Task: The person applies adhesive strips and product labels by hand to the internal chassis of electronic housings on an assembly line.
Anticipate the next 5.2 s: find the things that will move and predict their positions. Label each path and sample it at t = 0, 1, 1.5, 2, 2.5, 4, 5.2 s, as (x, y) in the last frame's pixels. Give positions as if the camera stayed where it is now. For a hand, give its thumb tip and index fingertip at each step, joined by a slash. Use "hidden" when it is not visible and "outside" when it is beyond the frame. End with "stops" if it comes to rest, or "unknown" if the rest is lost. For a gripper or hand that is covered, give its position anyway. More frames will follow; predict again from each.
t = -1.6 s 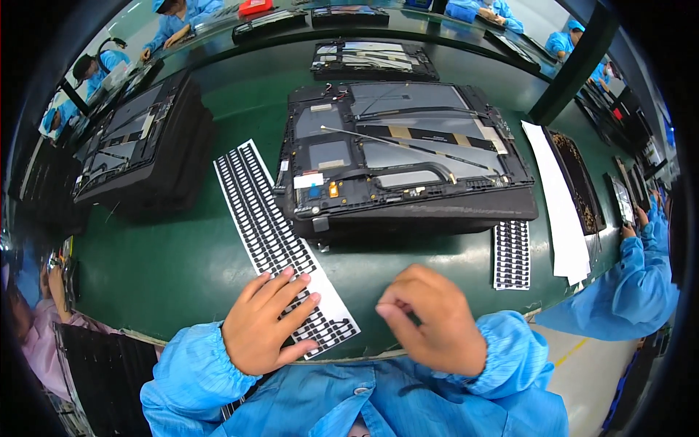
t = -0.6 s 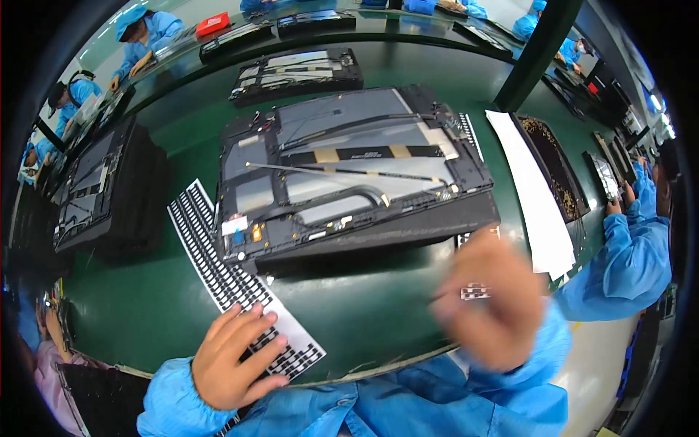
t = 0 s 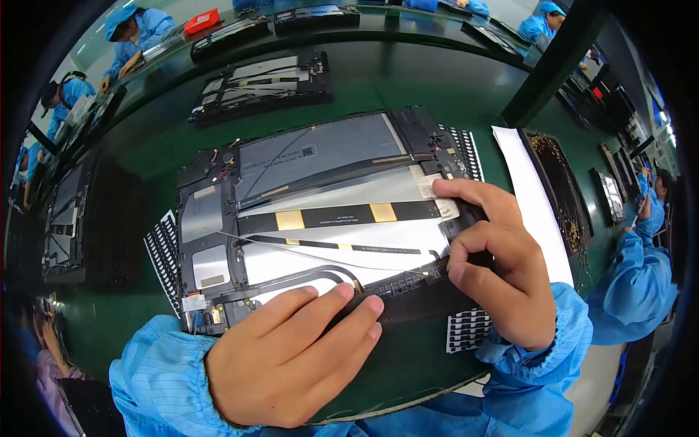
black electronic housing with ribbon cables: (322, 219) (322, 219) (322, 219) (321, 214) hidden (78, 217) (57, 230)
black electronic housing with ribbon cables: (260, 86) (260, 86) (260, 86) (260, 86) (260, 86) (260, 86) (153, 146)
left hand: (340, 364)/(361, 331) (391, 330)/(410, 306) (375, 398)/(407, 340) (245, 312)/(183, 238) unknown
right hand: (459, 275)/(457, 271) (462, 280)/(465, 266) (513, 245)/(513, 217) (475, 214)/(466, 175) unknown

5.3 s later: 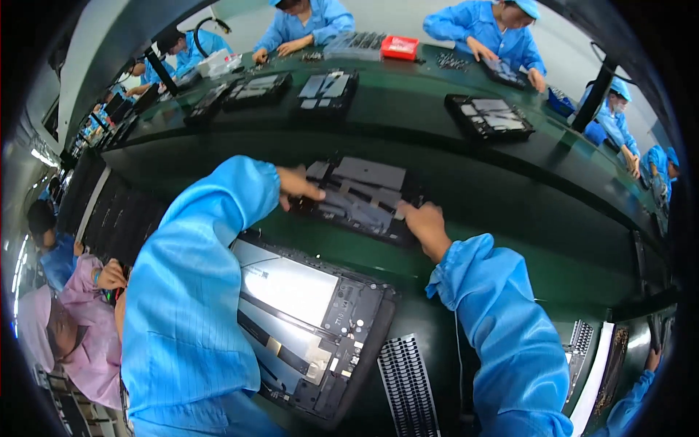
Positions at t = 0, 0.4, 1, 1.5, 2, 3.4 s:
black electronic housing with ribbon cables: (360, 197) (391, 112) (568, 365) (528, 380) (519, 390) (519, 390)
left hand: (327, 198)/(302, 172) (320, 108)/(300, 78) (496, 432)/(500, 398) (472, 405)/(450, 353) (414, 429)/(421, 412) (457, 436)/(468, 432)
right hand: (400, 203)/(416, 211) (468, 142)/(469, 140) (624, 377)/(621, 358) (578, 380)/(580, 361) outside (507, 432)/(511, 433)

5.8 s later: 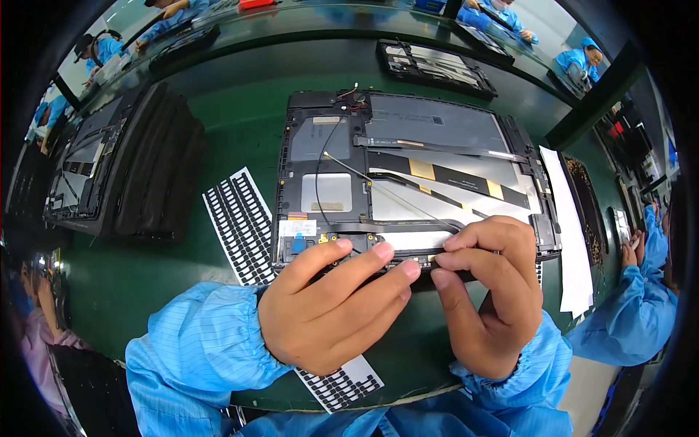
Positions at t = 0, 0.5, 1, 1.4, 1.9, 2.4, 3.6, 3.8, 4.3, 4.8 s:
black electronic housing with ribbon cables: (415, 180) (415, 180) (415, 180) (415, 180) (415, 180) (415, 180) (415, 180) (432, 173) (344, 16) (118, 134)
small black adhesive strip: hidden hidden (367, 373) (368, 379) (535, 264) (519, 264) hidden hidden hidden hidden
left hand: (376, 306)/(392, 290) (387, 300)/(414, 291) (339, 391)/(342, 346) (336, 390)/(340, 343) (437, 299)/(482, 279) (442, 298)/(472, 278) (449, 303)/(501, 281) (308, 223)/(263, 145) unknown
right hand: (442, 278)/(449, 265) (449, 293)/(450, 272) (379, 377)/(379, 371) (386, 382)/(391, 380) (539, 260)/(541, 260) (526, 261)/(529, 257) (541, 248)/(548, 234) (541, 223)/(543, 190) unknown

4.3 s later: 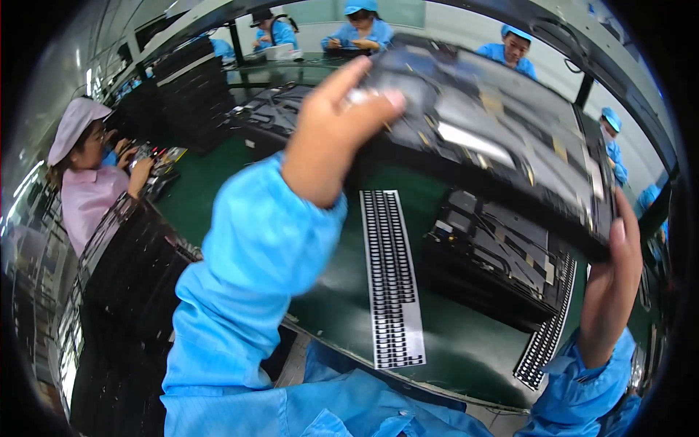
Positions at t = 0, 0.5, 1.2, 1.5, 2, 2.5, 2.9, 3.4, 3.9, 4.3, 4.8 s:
black electronic housing with ribbon cables: (486, 137) (313, 114) (308, 140) (304, 140) (305, 117) (308, 109) stops
black electronic housing with ribbon cables: (515, 170) (515, 170) (515, 170) (515, 170) (515, 170) (515, 170) (515, 170) (406, 68) (523, 155) (528, 235) (507, 227)
left hand: (399, 98)/(373, 68) (248, 103)/(256, 91) (235, 113)/(255, 116) (212, 134)/(237, 132) (292, 178)/(232, 143) (225, 121)/(180, 118) (342, 107)/(337, 97) (363, 79)/(360, 66) (220, 116)/(204, 115) (220, 111)/(225, 110) (233, 119)/(236, 114)
right hand: (622, 223)/(604, 187) (347, 152)/(384, 120) (363, 145)/(384, 148) (349, 141)/(379, 140) (393, 101)/(391, 100) (451, 90)/(448, 94) (445, 137)/(458, 149) (436, 78)/(436, 86) (570, 175)/(573, 147) (592, 252)/(578, 249) (542, 131)/(531, 140)

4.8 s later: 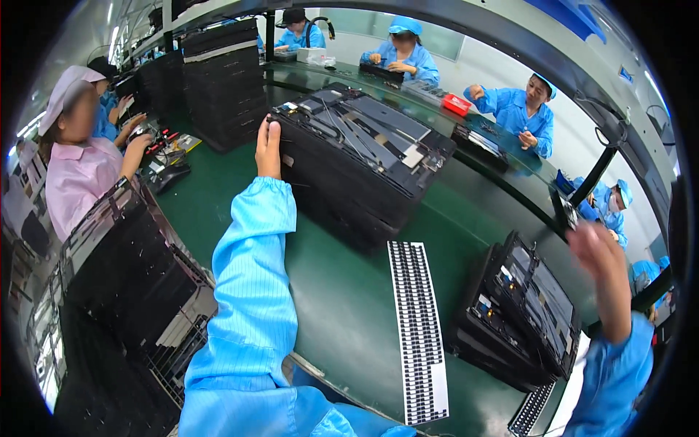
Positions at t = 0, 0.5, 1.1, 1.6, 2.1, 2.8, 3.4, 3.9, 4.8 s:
long white sheet of black adhesive strips: (418, 331) (418, 331) (418, 331) (418, 331) (418, 331) (418, 331) (403, 333) (393, 323) (381, 320)
left hand: (269, 122)/(269, 115) (276, 119)/(276, 116) (293, 117)/(283, 113) (279, 124)/(266, 126) (264, 144)/(280, 148) (225, 127)/(225, 127) (391, 414)/(411, 401) (381, 399)/(405, 387) (377, 410)/(407, 392)
right hand: (590, 231)/(574, 230) (438, 119)/(432, 134) (441, 116)/(439, 124) (441, 120)/(429, 130) (450, 128)/(424, 134) (517, 420)/(527, 400) (433, 412)/(438, 411) (444, 419)/(453, 416) (446, 420)/(456, 409)

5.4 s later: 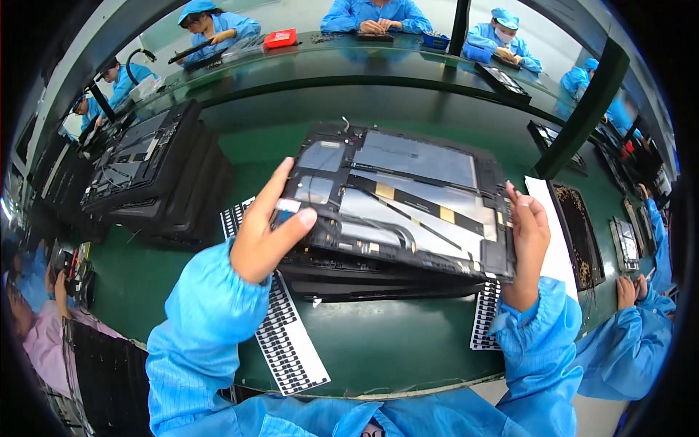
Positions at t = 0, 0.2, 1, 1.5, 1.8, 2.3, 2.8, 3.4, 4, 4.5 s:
black electronic housing with ribbon cables: (399, 202) (393, 214) (379, 207) stops
left hand: (312, 214)/(289, 159) (301, 250)/(268, 186) (311, 264)/(266, 193) (326, 305)/(317, 261) (330, 308)/(324, 267) (345, 303)/(366, 284) (340, 298)/(362, 280) (349, 289)/(369, 267) (302, 384)/(305, 350) (313, 362)/(325, 336)
right hand: (520, 197)/(514, 194) (526, 197)/(518, 191) (518, 224)/(515, 218) (394, 279)/(400, 272) (393, 277)/(398, 270) (393, 277)/(397, 271) (398, 283)/(390, 266) (407, 275)/(396, 265) (334, 386)/(332, 380) (337, 378)/(337, 372)

